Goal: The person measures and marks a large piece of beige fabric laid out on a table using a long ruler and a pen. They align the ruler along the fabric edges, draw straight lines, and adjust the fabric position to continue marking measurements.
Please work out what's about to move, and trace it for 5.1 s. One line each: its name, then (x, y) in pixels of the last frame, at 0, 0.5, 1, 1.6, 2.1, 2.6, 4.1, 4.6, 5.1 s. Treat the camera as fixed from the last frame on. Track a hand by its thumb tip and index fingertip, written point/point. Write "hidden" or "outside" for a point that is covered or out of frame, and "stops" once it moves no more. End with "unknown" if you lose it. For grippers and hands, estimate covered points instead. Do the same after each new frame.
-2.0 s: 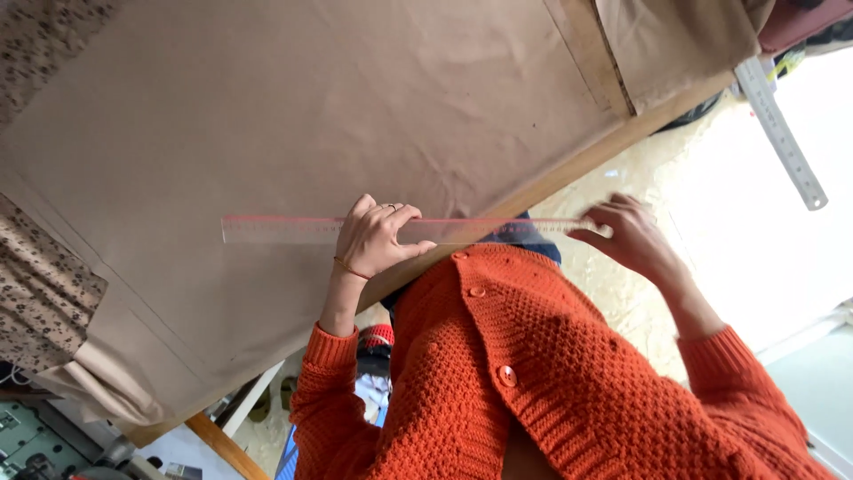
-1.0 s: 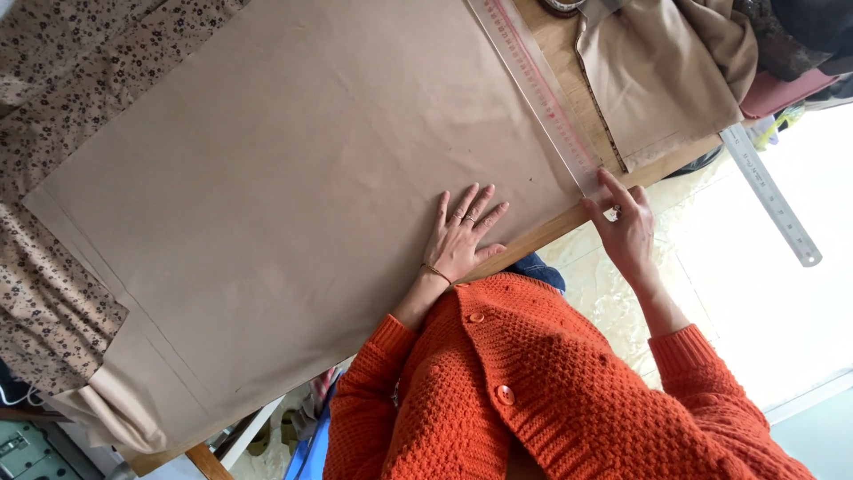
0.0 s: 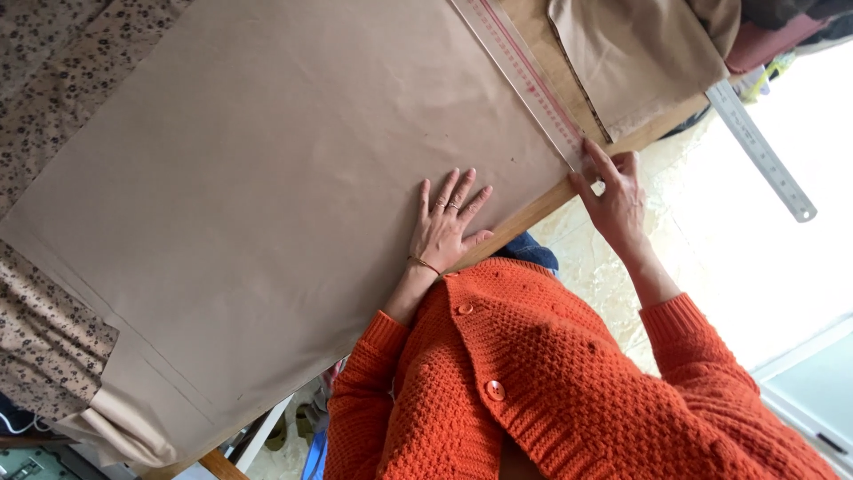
clear ruler with red markings: (513, 67) (518, 73) (465, 142) (609, 207) (590, 176) (592, 175) (581, 168) (566, 147) (568, 152)
left hand: (493, 233)/(492, 188) (495, 239)/(493, 188) (445, 191)/(420, 146) (535, 158)/(532, 125) (533, 132)/(527, 84) (531, 131)/(527, 86) (532, 128)/(522, 80) stops
right hand: (570, 175)/(588, 141) (571, 181)/(594, 146) (588, 229)/(600, 233) (621, 222)/(628, 226) (607, 191)/(609, 205) (607, 194)/(609, 207) (624, 147)/(623, 143) unknown

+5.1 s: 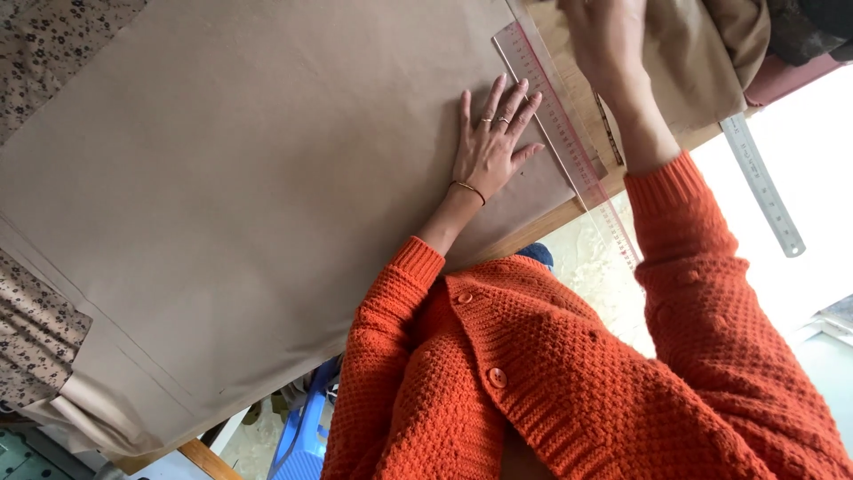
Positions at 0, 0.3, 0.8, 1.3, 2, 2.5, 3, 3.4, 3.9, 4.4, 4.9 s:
clear ruler with red markings: (581, 173) (547, 118) (535, 91) (536, 86) (536, 85) (535, 80) (535, 80) (516, 67) (506, 57) (249, 244) (216, 274)
thin black pen: hidden hidden (603, 101) (597, 102) (589, 104) (586, 109) (587, 107) hidden hidden hidden hidden
left hand: (544, 143)/(539, 91) (500, 65)/(476, 5) (528, 79)/(493, 21) (526, 83)/(494, 36) (521, 65)/(483, 11) (531, 72)/(490, 10) (534, 76)/(491, 13) (509, 97)/(468, 38) (225, 346)/(188, 363) (170, 336)/(121, 345) (144, 413)/(106, 431)

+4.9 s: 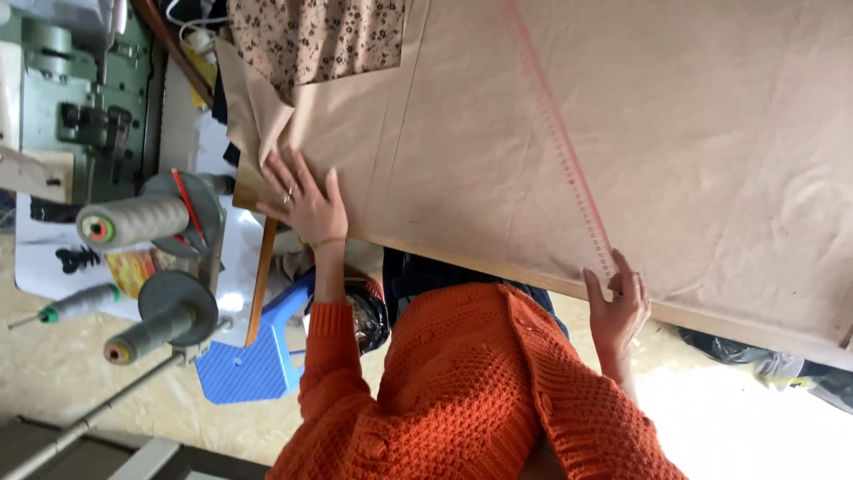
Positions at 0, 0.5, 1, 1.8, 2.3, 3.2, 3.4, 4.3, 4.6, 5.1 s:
clear ruler with red markings: (557, 133) (454, 89) (395, 118) (401, 126) (395, 132) (399, 128) (400, 129) (395, 133) stops
left hand: (337, 167)/(295, 147) (454, 194)/(453, 168) (376, 229)/(362, 204) (373, 236)/(365, 212) (361, 240)/(354, 214) (363, 244)/(365, 222) (361, 245)/(364, 223) (363, 241)/(364, 218) stops
right hand: (587, 269)/(613, 253) (474, 237)/(477, 223) (489, 245)/(489, 222) (481, 250)/(476, 230) (476, 254)/(470, 236) (470, 257)/(462, 238) stops

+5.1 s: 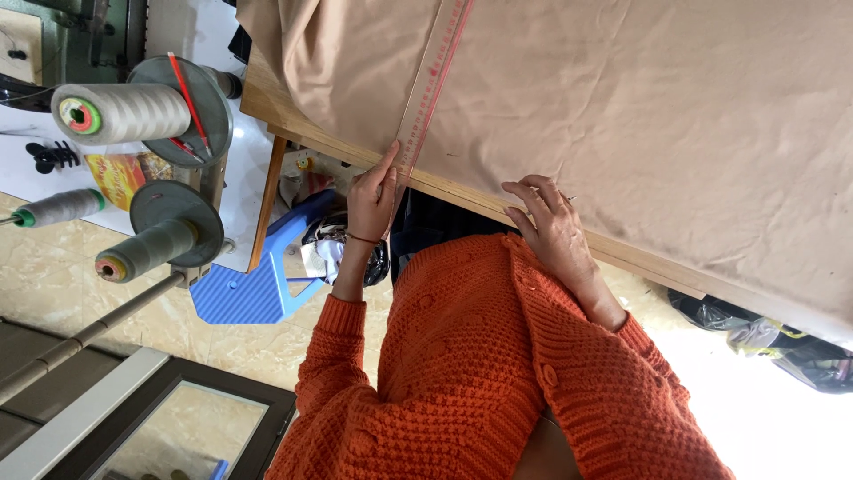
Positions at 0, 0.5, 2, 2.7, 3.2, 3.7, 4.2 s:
clear ruler with red markings: (440, 51) (440, 50) (817, 128) (727, 186) outside hidden hidden
left hand: (392, 172)/(395, 145) (392, 173)/(396, 147) (626, 233)/(650, 191) (644, 264)/(686, 242) (652, 269)/(680, 240) (626, 257)/(627, 209) (390, 151)/(362, 123)
right hand: (508, 207)/(504, 184) (507, 207)/(503, 185) (712, 212)/(736, 186) (704, 316)/(711, 308) outside unknown

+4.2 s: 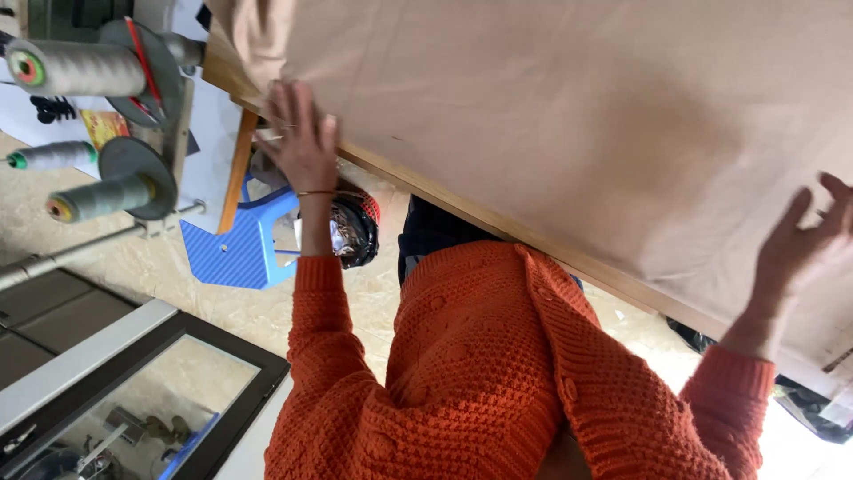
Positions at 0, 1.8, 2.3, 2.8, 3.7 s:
large beige fabric piece: (600, 100) outside outside (592, 22) (551, 110)
left hand: (334, 114)/(304, 83) outside outside outside (388, 104)/(378, 62)

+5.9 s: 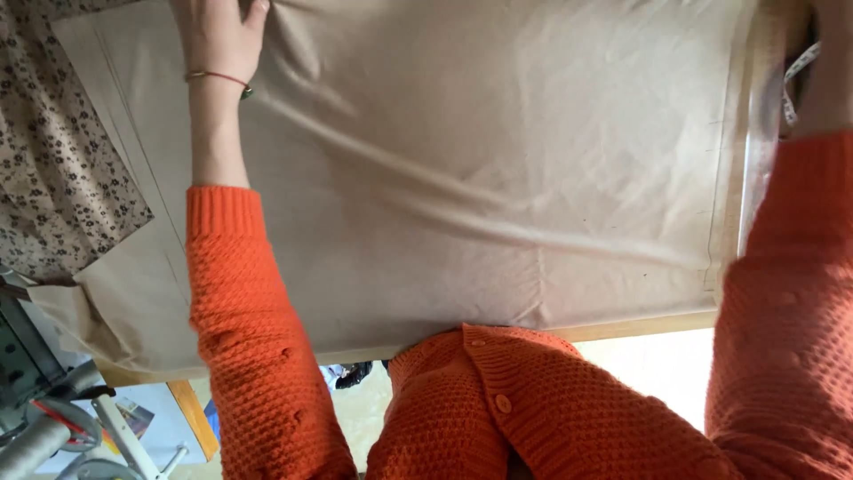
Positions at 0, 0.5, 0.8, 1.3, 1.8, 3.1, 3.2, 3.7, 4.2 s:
thin black pen: hidden hidden hidden (588, 213) (767, 305) hidden hidden outside outside
large beige fabric piece: hidden hidden hidden (455, 185) (441, 196) (430, 162) (430, 158) (422, 161) (434, 166)

